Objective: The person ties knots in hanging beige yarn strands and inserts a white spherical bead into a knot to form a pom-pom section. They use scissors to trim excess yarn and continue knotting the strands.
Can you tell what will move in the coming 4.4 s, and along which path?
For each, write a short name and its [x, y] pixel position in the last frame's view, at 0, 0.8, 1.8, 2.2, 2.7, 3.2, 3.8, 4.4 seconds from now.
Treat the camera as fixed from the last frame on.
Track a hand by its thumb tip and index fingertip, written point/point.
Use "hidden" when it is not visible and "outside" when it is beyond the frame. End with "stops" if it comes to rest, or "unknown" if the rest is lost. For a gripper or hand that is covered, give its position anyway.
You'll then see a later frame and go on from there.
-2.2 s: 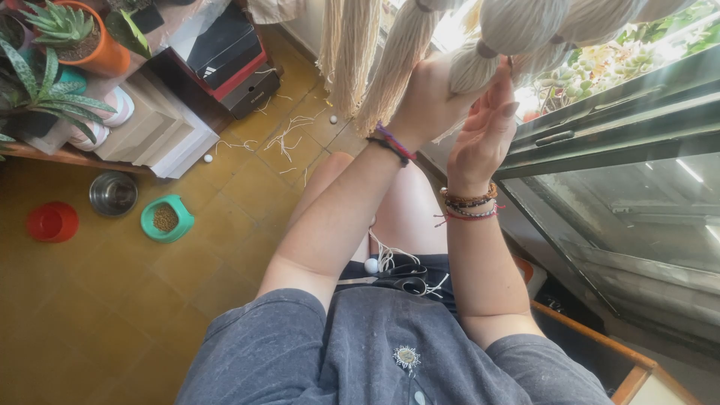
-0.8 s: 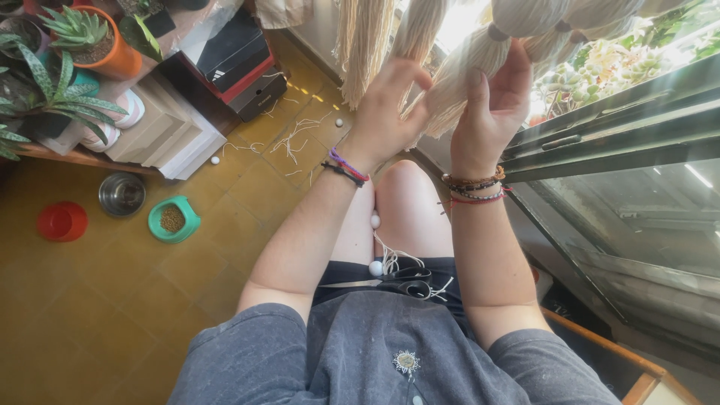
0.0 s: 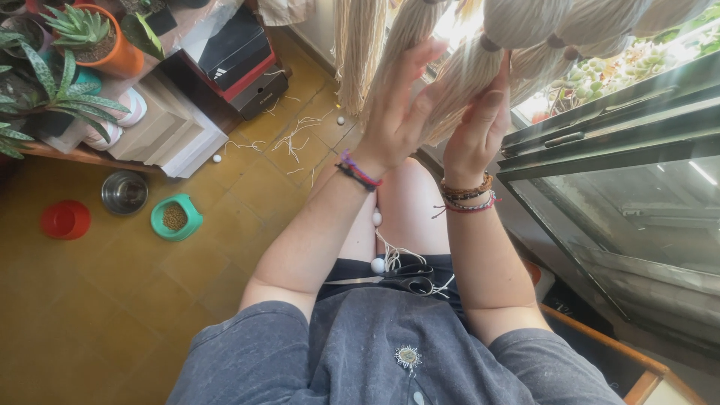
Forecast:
short piece of beige string: hidden hidden hidden hidden [394, 252] [403, 256] [412, 255] [481, 204]
hanging beige yarn tassel: [472, 68] [480, 50] [472, 64] [478, 67] [485, 56] [488, 53] [483, 65] [483, 61]
left hand: [435, 87]/[441, 46] [479, 83]/[444, 11] [508, 68]/[463, 92] [515, 92]/[504, 47] [521, 75]/[500, 34] [521, 70]/[524, 58] [512, 85]/[496, 82] [515, 89]/[509, 50]
right hand: [502, 95]/[507, 51] [477, 92]/[511, 68] [450, 128]/[478, 99] [462, 131]/[479, 108] [443, 188]/[437, 189] [418, 255]/[422, 253] [428, 257]/[421, 263] [502, 153]/[500, 157]

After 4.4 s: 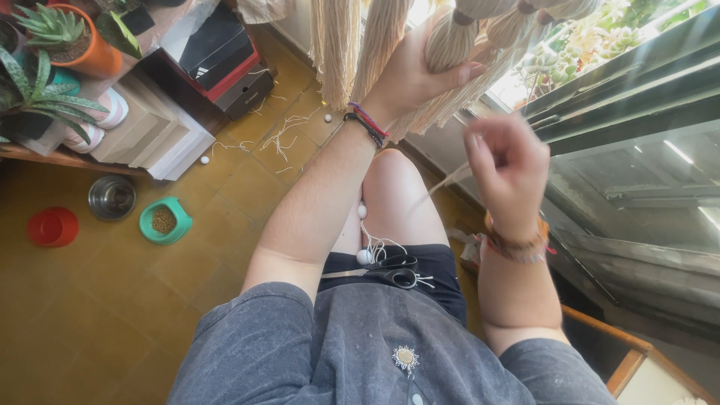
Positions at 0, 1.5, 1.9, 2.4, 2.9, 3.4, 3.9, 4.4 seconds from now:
short piece of beige string: [448, 180] [459, 59] [451, 68] [424, 90] [409, 73] [421, 88] [410, 132] [401, 89]
hanging beige yarn tassel: [450, 42] [426, 46] [429, 48] [413, 35] [413, 35] [416, 56] [419, 80] [432, 67]
left hand: [483, 68]/[476, 29] [450, 66]/[452, 52] [435, 74]/[449, 55] [385, 70]/[397, 84] [374, 96]/[381, 124] [408, 105]/[412, 109] [404, 128]/[411, 126] [425, 80]/[413, 82]
right hand: [472, 132]/[470, 136] [483, 71]/[460, 67] [466, 78]/[459, 46] [449, 91]/[433, 93] [428, 86]/[426, 107] [455, 91]/[457, 101] [426, 133]/[419, 132] [433, 100]/[424, 100]

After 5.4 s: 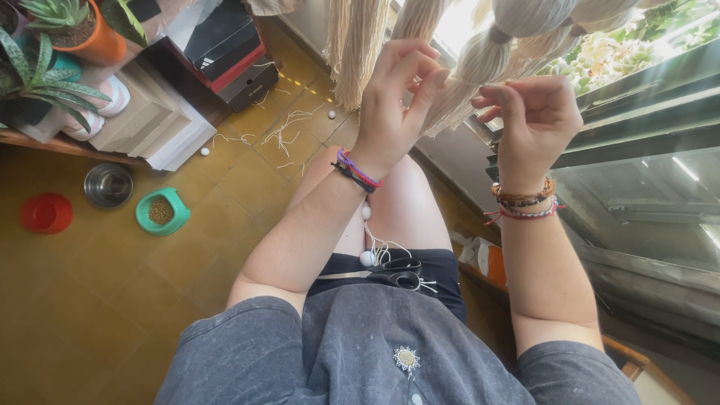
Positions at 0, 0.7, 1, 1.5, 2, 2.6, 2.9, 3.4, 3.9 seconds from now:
short piece of beige string: [461, 87] [481, 60] [477, 59] [473, 65] [477, 65] [483, 73] [466, 96] [458, 91] [460, 84]
hanging beige yarn tassel: [481, 61] [491, 39] [485, 36] [478, 43] [486, 43] [481, 47] [468, 66] [459, 70] [458, 58]
left hand: [440, 72]/[439, 84] [449, 53]/[452, 61] [448, 56]/[450, 62] [440, 62]/[443, 65] [434, 48]/[451, 49] [420, 55]/[413, 84] [403, 77]/[402, 97] [407, 52]/[405, 80] [420, 70]/[413, 75]
right hand: [505, 80]/[511, 90] [510, 59]/[514, 63] [515, 50]/[516, 49] [506, 59]/[506, 61] [516, 64]/[508, 62] [516, 74]/[508, 78] [486, 96]/[503, 125] [483, 90]/[517, 126] [488, 87]/[481, 98]

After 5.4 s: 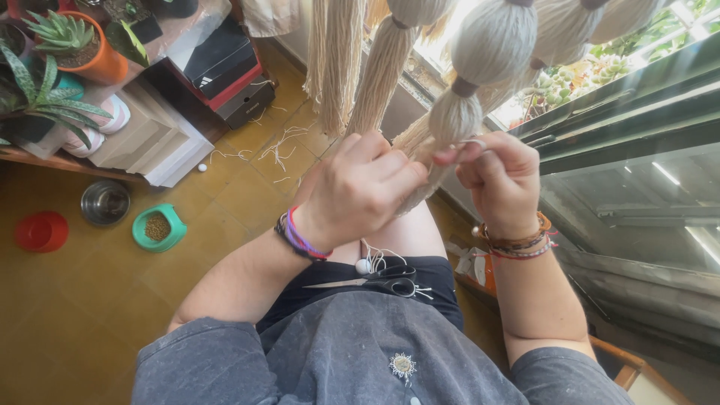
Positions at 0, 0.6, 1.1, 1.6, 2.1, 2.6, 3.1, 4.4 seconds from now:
black-handled scissors: [380, 282] [380, 282] [380, 282] [380, 282] [380, 282] [380, 282] [380, 282] [503, 188]
short piece of beige string: [456, 144] [460, 142] [463, 141] [458, 145] [421, 112] [440, 98] [417, 108] [391, 138]
hanging beige yarn tassel: [454, 116] [474, 100] [466, 90] [463, 79] [432, 85] [442, 76] [465, 73] [445, 83]
left hand: [415, 171]/[418, 173] [487, 101]/[468, 120] [471, 114]/[472, 114] [480, 124]/[511, 118] [371, 103]/[367, 107] [396, 75]/[396, 92] [407, 94]/[413, 95] [386, 120]/[386, 144]
right hand: [475, 148]/[463, 159] [459, 144]/[447, 153] [468, 146]/[454, 154] [467, 137]/[451, 141] [468, 120]/[457, 131] [468, 97]/[493, 129] [411, 246]/[405, 245] [529, 229]/[480, 192]

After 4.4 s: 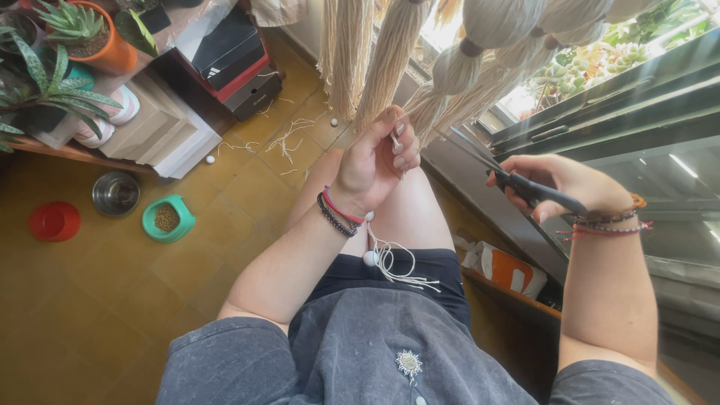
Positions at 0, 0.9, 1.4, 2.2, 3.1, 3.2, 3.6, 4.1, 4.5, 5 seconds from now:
black-handled scissors: [512, 180] [473, 130] [483, 195] [380, 268] stops
white spherical bead: [369, 215] [369, 215] [369, 215] hidden [376, 190] [372, 198] [387, 179] [416, 110] [433, 103] [454, 105]
short piece of beige string: [399, 129] [401, 137] [370, 136] hidden hidden hidden hidden hidden hidden hidden
hanging beige yarn tassel: [457, 70] [443, 68] [503, 41] stops
hanging beige yarn tassel: [398, 34] [398, 34] [398, 34] [398, 34] [398, 34] [398, 34] outside [383, 25] [402, 42] [427, 40]
left hand: [395, 111]/[394, 135] [404, 130]/[400, 134] [357, 119]/[362, 123] [370, 209]/[369, 201] [364, 83]/[368, 62] [363, 51]/[361, 21] outside [401, 26]/[398, 18] [409, 29]/[426, 2] [420, 55]/[439, 14]
right hand: [539, 222]/[488, 184] [488, 171]/[458, 142] [471, 226]/[453, 190] [424, 259]/[400, 257] [375, 200]/[375, 186] [369, 210]/[371, 193] [386, 191]/[385, 171] [417, 121]/[421, 98] [431, 113]/[437, 93] [454, 113]/[454, 84]

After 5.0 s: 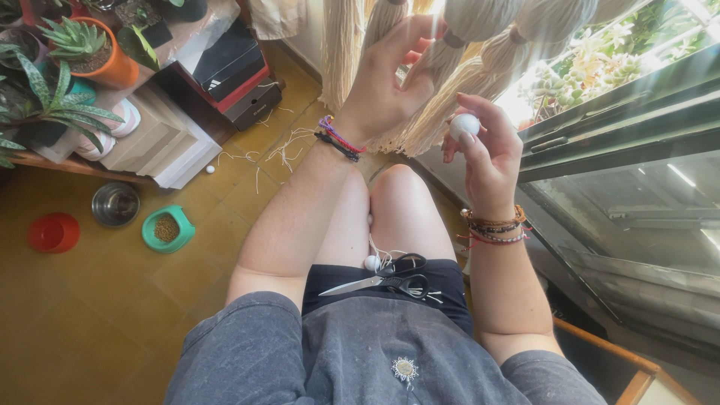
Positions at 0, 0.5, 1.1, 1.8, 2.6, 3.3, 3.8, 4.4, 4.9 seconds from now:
white spherical bead: [465, 127] [459, 117] [490, 116] [492, 121] [491, 122] [503, 115] [484, 116] [518, 114] [479, 116]
hanging beige yarn tassel: [438, 65] [450, 57] [462, 83] [459, 86] [443, 82] [438, 82] [442, 83] [437, 83] [441, 73]
left hand: [426, 74]/[446, 35] [474, 50]/[452, 35] [471, 79]/[482, 67] [467, 83]/[472, 86] [452, 82]/[464, 74] [455, 84]/[453, 78] [449, 92]/[456, 80] [455, 96]/[449, 83] [440, 54]/[472, 46]
right hand: [461, 131]/[460, 101] [460, 122]/[443, 110] [463, 89]/[460, 84] [462, 90]/[467, 89] [462, 90]/[463, 89] [468, 83]/[469, 89] [451, 97]/[453, 87] [496, 83]/[495, 85] [463, 120]/[464, 106]

